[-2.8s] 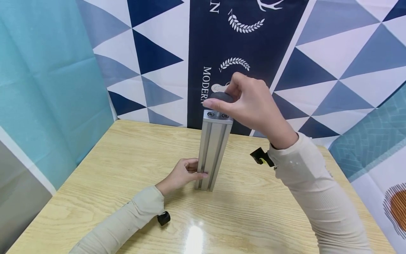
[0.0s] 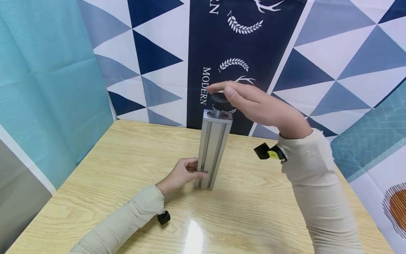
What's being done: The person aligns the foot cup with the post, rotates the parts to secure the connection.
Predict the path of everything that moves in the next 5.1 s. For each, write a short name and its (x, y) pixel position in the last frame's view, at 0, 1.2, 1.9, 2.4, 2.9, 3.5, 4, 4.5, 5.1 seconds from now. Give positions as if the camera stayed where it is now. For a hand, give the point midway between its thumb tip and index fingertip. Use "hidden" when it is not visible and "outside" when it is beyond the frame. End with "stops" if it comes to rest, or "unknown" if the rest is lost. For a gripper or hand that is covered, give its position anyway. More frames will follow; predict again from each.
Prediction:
right hand: (222, 90) (225, 101) (225, 93) (226, 98) (227, 101) (223, 96) (227, 98) stops

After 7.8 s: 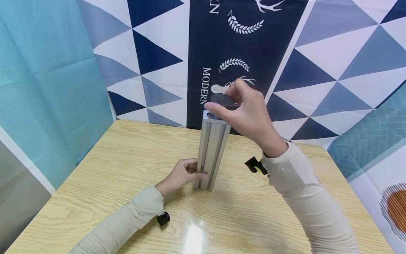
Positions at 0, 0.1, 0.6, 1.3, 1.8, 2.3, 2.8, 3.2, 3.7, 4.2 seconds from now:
right hand: (224, 104) (224, 103) (223, 105) (225, 101) (223, 100) (224, 102) (224, 100) (223, 92) (224, 102) (223, 102)

